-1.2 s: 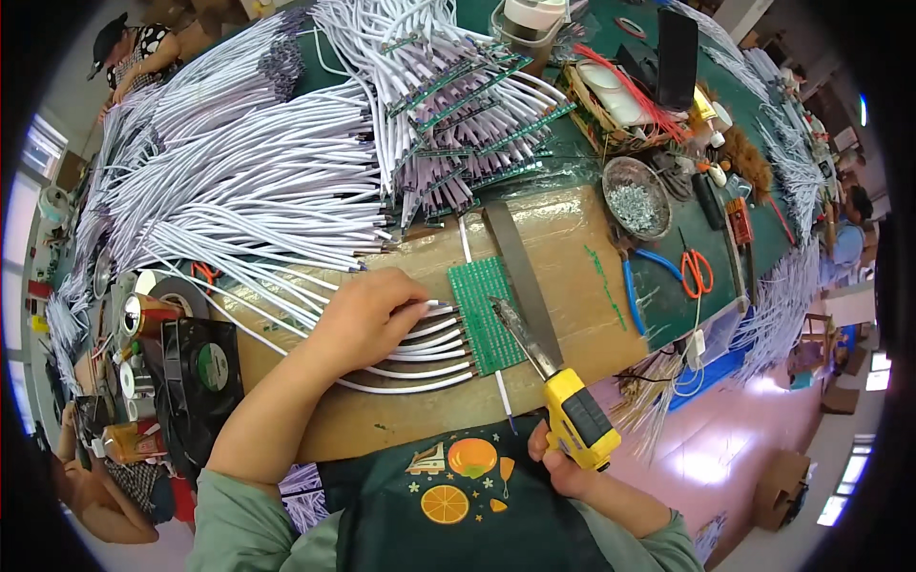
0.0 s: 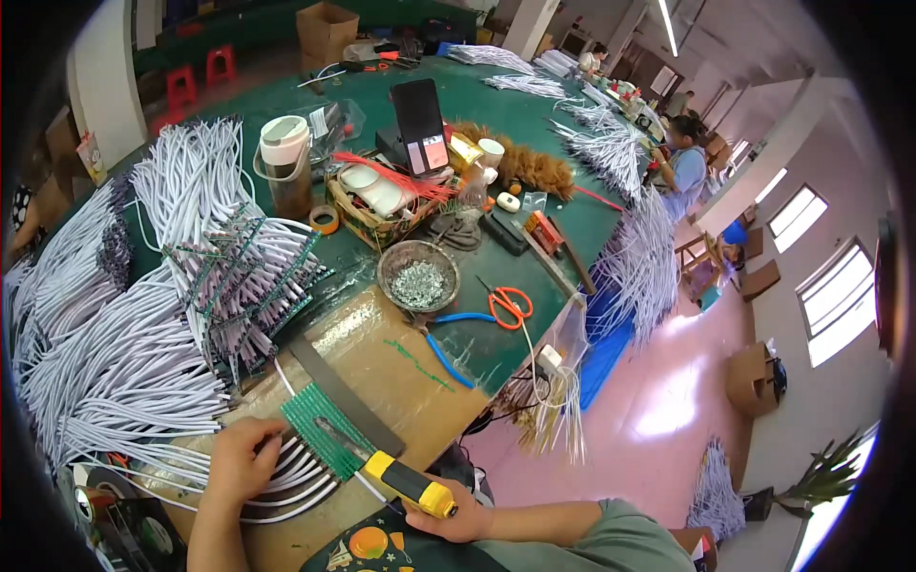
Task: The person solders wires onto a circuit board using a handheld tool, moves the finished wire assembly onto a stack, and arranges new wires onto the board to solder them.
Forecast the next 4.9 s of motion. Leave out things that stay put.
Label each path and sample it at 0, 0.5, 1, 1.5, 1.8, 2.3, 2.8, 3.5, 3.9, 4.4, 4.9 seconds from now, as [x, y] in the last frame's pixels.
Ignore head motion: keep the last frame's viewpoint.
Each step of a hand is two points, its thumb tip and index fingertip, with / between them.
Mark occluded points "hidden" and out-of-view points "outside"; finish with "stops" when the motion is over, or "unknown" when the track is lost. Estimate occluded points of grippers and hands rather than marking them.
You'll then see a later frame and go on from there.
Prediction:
yellow soldering gun: [392, 473] [394, 472] [391, 470] [388, 470] [404, 470] [428, 464] [432, 465] [423, 461] stops
white wire: [183, 450] [186, 452] [190, 452] [191, 449] [192, 451] [200, 449] [206, 448] stops
left hand: [276, 441]/[279, 428] [274, 440]/[269, 427] [280, 439]/[274, 436] [274, 432]/[269, 434] [266, 427]/[265, 424] [288, 438]/[283, 436] stops
right hand: [404, 520]/[397, 495] [406, 519]/[395, 491] [404, 517]/[396, 491] [403, 517]/[393, 489] [412, 524]/[408, 502] [429, 520]/[429, 508] [431, 524]/[430, 512] [422, 515]/[427, 511] [429, 510]/[437, 514] [435, 502]/[430, 512] [420, 511]/[435, 514]

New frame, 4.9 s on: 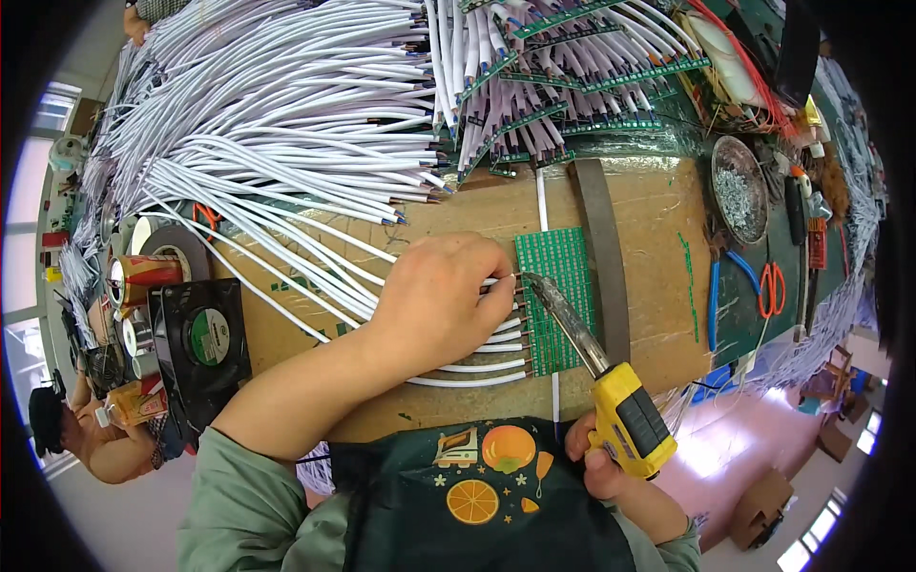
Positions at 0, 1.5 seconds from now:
left hand: [504, 283]/[493, 277] [379, 221]/[372, 213]
right hand: [577, 452]/[579, 455] [596, 455]/[599, 380]

